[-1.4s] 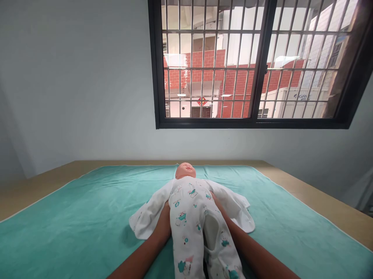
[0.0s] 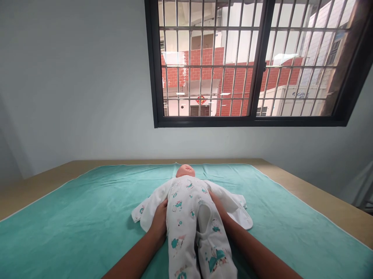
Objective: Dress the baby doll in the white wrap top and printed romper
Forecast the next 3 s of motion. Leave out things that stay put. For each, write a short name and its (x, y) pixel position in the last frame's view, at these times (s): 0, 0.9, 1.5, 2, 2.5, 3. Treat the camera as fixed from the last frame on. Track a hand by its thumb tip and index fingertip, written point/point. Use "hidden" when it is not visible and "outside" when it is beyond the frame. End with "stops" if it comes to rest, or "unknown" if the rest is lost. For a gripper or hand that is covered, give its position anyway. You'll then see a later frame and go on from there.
left hand: (177, 201)/(181, 196) (176, 201)/(181, 199) (178, 200)/(182, 198) (177, 201)/(179, 201) (172, 194)/(174, 193) (170, 196)/(175, 190)

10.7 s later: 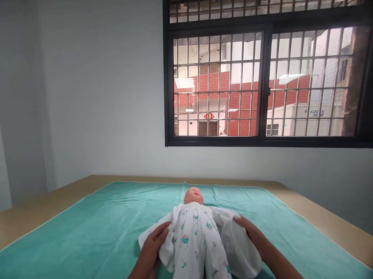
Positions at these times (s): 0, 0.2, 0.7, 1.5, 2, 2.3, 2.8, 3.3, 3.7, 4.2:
white printed wrap top: (196, 215) (195, 220) (190, 222) (199, 220) (195, 228) (194, 228) (196, 229) stops
left hand: (170, 228)/(172, 224) (180, 249)/(182, 236) (174, 251)/(177, 233) (196, 249)/(205, 244) (178, 220)/(180, 219) (179, 223)/(180, 220) (189, 210)/(193, 211) (192, 204)/(194, 206) (191, 199)/(191, 200) (196, 198)/(197, 201)
right hand: (234, 219)/(226, 218) (226, 211)/(217, 206) (200, 240)/(196, 223) (211, 209)/(214, 219) (202, 228)/(198, 214) (202, 230)/(197, 214) (204, 209)/(199, 210) (197, 205)/(199, 209) (197, 195)/(197, 202) (198, 198)/(200, 202)

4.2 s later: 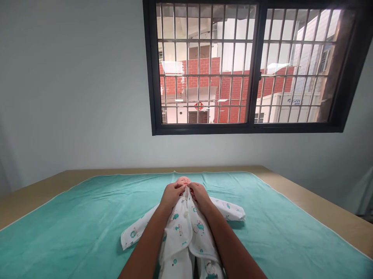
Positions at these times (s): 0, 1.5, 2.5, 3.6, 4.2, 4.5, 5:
left hand: (186, 186)/(187, 190) (186, 189)/(186, 187) (188, 188)/(188, 186) (185, 194)/(187, 187) (185, 191)/(186, 190) (180, 192)/(182, 192) (176, 216)/(182, 213)
right hand: (189, 186)/(190, 190) (188, 190)/(189, 193) (188, 190)/(188, 193) (188, 191)/(192, 195) (188, 192)/(191, 194) (186, 189)/(189, 189) (181, 207)/(185, 202)

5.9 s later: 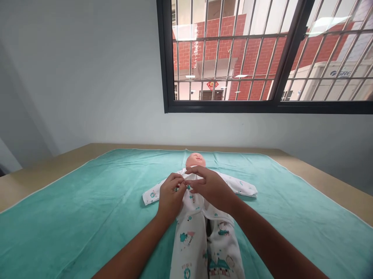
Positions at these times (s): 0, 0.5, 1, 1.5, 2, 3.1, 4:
left hand: (184, 182)/(189, 187) (186, 182)/(192, 181) (189, 184)/(194, 185) (186, 182)/(191, 188) (186, 183)/(191, 187) (190, 189)/(196, 191) (188, 192)/(193, 195)
right hand: (191, 184)/(186, 174) (197, 175)/(195, 169) (193, 183)/(191, 184) (191, 178)/(191, 185) (191, 184)/(189, 186) (193, 193)/(194, 190) (197, 193)/(196, 193)

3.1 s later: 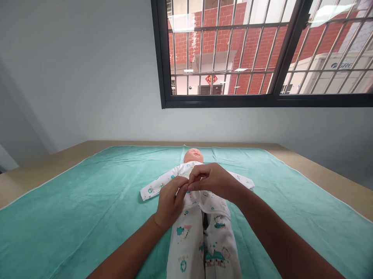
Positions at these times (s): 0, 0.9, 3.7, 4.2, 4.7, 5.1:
white printed wrap top: (197, 188) (196, 186) (194, 200) (195, 186) stops
left hand: (187, 184)/(193, 186) (185, 187)/(190, 190) (143, 238)/(152, 261) (191, 167)/(194, 168) (194, 169)/(196, 170) (197, 169)/(198, 169)
right hand: (189, 187)/(190, 185) (194, 188)/(192, 188) outside (197, 170)/(201, 175) (200, 169)/(203, 175) (201, 168)/(203, 175)

